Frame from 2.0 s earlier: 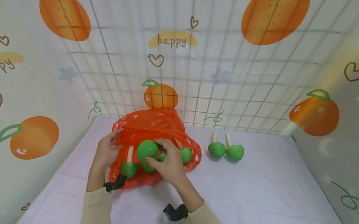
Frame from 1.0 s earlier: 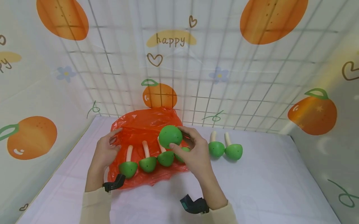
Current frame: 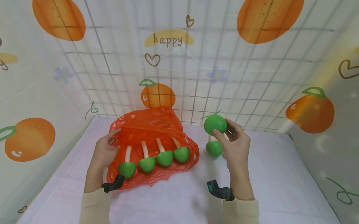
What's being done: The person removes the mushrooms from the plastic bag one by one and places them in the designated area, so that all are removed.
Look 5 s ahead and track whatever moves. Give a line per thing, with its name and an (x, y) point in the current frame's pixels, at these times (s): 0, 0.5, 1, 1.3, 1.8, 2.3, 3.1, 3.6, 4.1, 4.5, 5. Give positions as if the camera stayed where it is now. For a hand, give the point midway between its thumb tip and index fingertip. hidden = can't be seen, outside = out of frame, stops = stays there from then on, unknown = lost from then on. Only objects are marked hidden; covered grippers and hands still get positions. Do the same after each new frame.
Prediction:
green-capped toy mushroom: (215, 125) (233, 127) (245, 131) (248, 135) (250, 139) (250, 141) (251, 148) (251, 149) (252, 150) stops
right hand: (229, 124) (246, 126) (258, 131) (261, 134) (263, 138) (264, 141) (265, 149) (265, 150) (266, 149) (269, 148) (271, 148)

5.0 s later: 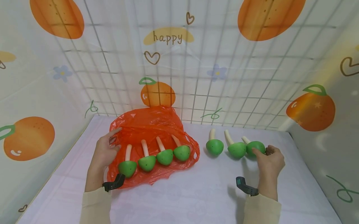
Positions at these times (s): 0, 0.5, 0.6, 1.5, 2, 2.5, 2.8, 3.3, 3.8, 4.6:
right hand: (271, 146) (274, 144) (273, 142) (234, 126) (211, 128) (192, 134) (185, 139) (178, 144) (177, 146) (175, 151)

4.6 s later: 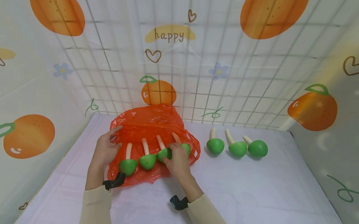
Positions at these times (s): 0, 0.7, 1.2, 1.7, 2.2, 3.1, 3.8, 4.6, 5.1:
green-capped toy mushroom: (164, 154) (163, 153) (164, 153) (164, 153) (165, 150) (165, 163) (165, 160) (166, 157) (170, 151)
right hand: (176, 150) (176, 151) (176, 152) (176, 152) (177, 148) (175, 155) (176, 159) (176, 158) (182, 151)

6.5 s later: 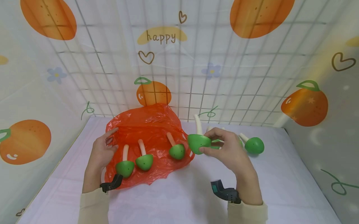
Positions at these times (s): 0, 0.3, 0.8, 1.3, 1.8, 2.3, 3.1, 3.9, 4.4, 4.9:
green-capped toy mushroom: (199, 141) (215, 141) (224, 147) (225, 151) (224, 154) (222, 156) stops
right hand: (212, 143) (228, 143) (234, 147) (236, 151) (235, 154) (234, 157) (233, 141) (186, 139) (162, 150) (160, 154)

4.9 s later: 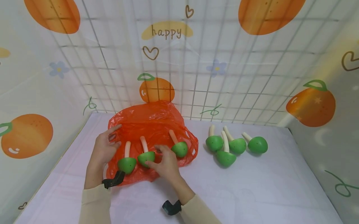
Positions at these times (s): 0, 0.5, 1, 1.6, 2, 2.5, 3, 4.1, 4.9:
green-capped toy mushroom: (146, 157) (147, 157) (148, 153) (150, 148) (154, 146) (182, 133) (214, 125) (245, 129) (255, 139)
right hand: (162, 152) (160, 155) (162, 152) (165, 146) (170, 144) (199, 133) (229, 125) (258, 129) (269, 137)

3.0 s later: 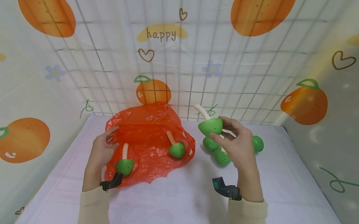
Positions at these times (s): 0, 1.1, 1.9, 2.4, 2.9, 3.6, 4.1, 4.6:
green-capped toy mushroom: (210, 125) (240, 128) (251, 138) (252, 143) (250, 149) (246, 156) stops
right hand: (224, 125) (253, 128) (264, 136) (265, 141) (264, 148) (259, 156) (258, 156) (266, 144)

